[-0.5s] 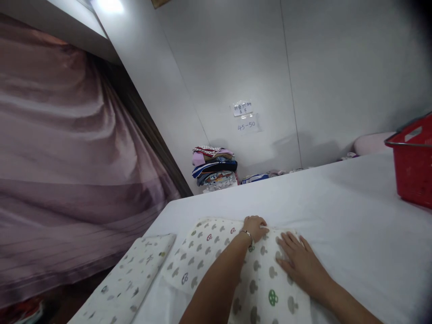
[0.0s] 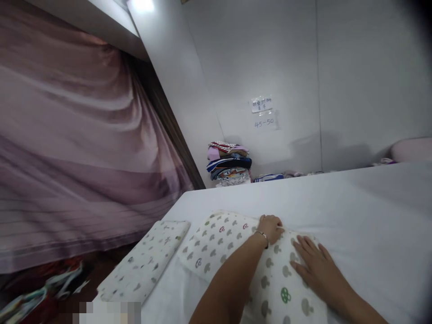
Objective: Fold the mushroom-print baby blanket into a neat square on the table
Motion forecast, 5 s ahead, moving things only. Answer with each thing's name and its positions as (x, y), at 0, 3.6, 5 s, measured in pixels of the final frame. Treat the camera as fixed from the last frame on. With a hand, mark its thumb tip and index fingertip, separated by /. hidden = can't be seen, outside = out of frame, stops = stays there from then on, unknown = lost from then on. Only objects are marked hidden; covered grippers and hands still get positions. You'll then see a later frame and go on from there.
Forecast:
white mushroom-print baby blanket: (253, 263) (246, 262) outside
left hand: (284, 229)/(283, 227) (186, 243)/(185, 246) (189, 318)/(189, 311)
right hand: (293, 262)/(292, 242) outside unknown

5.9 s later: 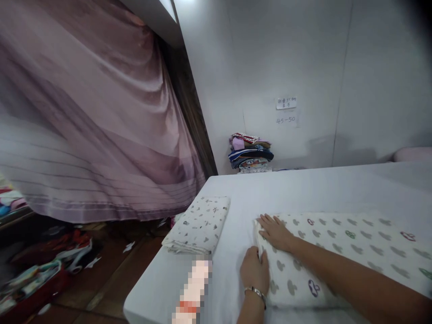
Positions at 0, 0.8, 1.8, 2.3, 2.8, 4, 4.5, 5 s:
white mushroom-print baby blanket: (334, 252) (343, 255) (347, 254) (348, 255) (343, 254) (349, 256) (343, 257) (333, 254)
left hand: (262, 253)/(261, 256) (281, 233)/(264, 221) (279, 225)/(264, 215) (261, 272)/(248, 265) (269, 266)/(264, 278) (261, 266)/(256, 268) (262, 277)/(253, 268) (268, 280)/(265, 276)
right hand: (260, 230)/(258, 218) (305, 222)/(302, 211) (354, 218)/(350, 208) unknown

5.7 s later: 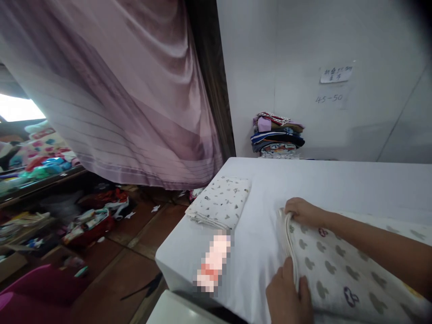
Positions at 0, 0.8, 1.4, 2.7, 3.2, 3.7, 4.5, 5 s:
white mushroom-print baby blanket: (361, 265) (371, 269) (374, 270) (406, 272) (370, 260) (379, 261) (379, 264) (384, 264)
left hand: (299, 281)/(292, 259) (305, 278)/(297, 271) (297, 282)/(299, 295) (285, 269)/(288, 284) unknown
right hand: (296, 216)/(289, 219) (291, 216)/(284, 219) (288, 218)/(283, 217) (291, 227)/(287, 209) (372, 230)/(370, 214) (427, 237)/(426, 221) (420, 235)/(413, 218) outside

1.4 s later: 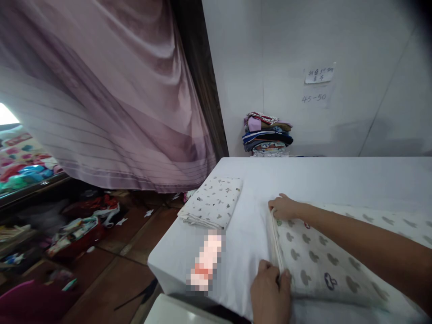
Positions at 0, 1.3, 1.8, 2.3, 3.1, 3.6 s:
white mushroom-print baby blanket: (351, 256) (378, 255) (350, 247) (357, 248) (358, 250) (362, 250)
left hand: (285, 273)/(287, 285) (274, 262)/(277, 276) unknown
right hand: (277, 214)/(272, 214) (279, 223)/(276, 205) (351, 220)/(350, 205) (397, 223)/(397, 209) (391, 221)/(387, 207) (426, 235)/(420, 218)

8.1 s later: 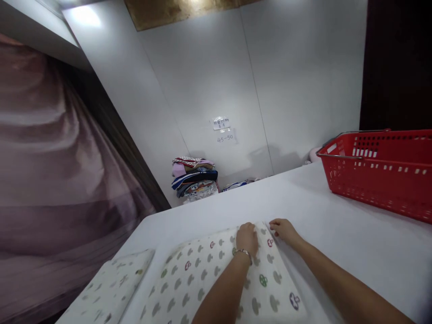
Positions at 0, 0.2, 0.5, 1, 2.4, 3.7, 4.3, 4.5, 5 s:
white mushroom-print baby blanket: (219, 274) (219, 271) (220, 268) (219, 268) (220, 268) (220, 264) (219, 265) (220, 266) (224, 278)
left hand: (254, 233)/(257, 227) (256, 227)/(259, 222) (256, 229)/(259, 224) (257, 226)/(260, 223) (259, 222)/(263, 218) (257, 219)/(259, 208) (261, 220)/(263, 217) (262, 221)/(261, 214) (257, 242)/(253, 228)
right hand: (271, 227)/(269, 228) (266, 225)/(265, 228) (267, 225)/(264, 226) (266, 227)/(263, 228) (272, 222)/(268, 225) (263, 219)/(262, 213) (262, 220)/(262, 213) (262, 220)/(261, 216) (265, 220)/(264, 216)

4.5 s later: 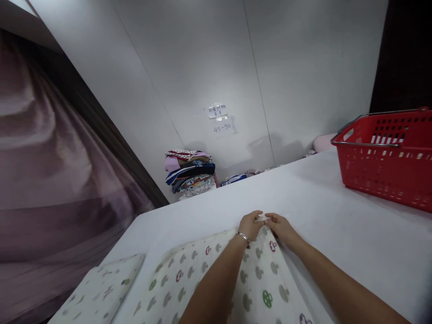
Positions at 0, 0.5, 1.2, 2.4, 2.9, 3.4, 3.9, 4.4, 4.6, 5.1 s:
white mushroom-print baby blanket: (216, 276) (220, 292) (235, 290) (239, 284) (237, 286) (237, 288) (235, 290) (233, 290) (221, 290) (211, 290)
left hand: (264, 222)/(263, 214) (259, 249)/(254, 231) (201, 253)/(191, 245) (168, 257)/(168, 262) (169, 264)/(169, 259) (170, 260)/(172, 248) (184, 251)/(180, 242) (183, 270)/(188, 257) (196, 291)/(196, 270) (197, 304)/(198, 279)

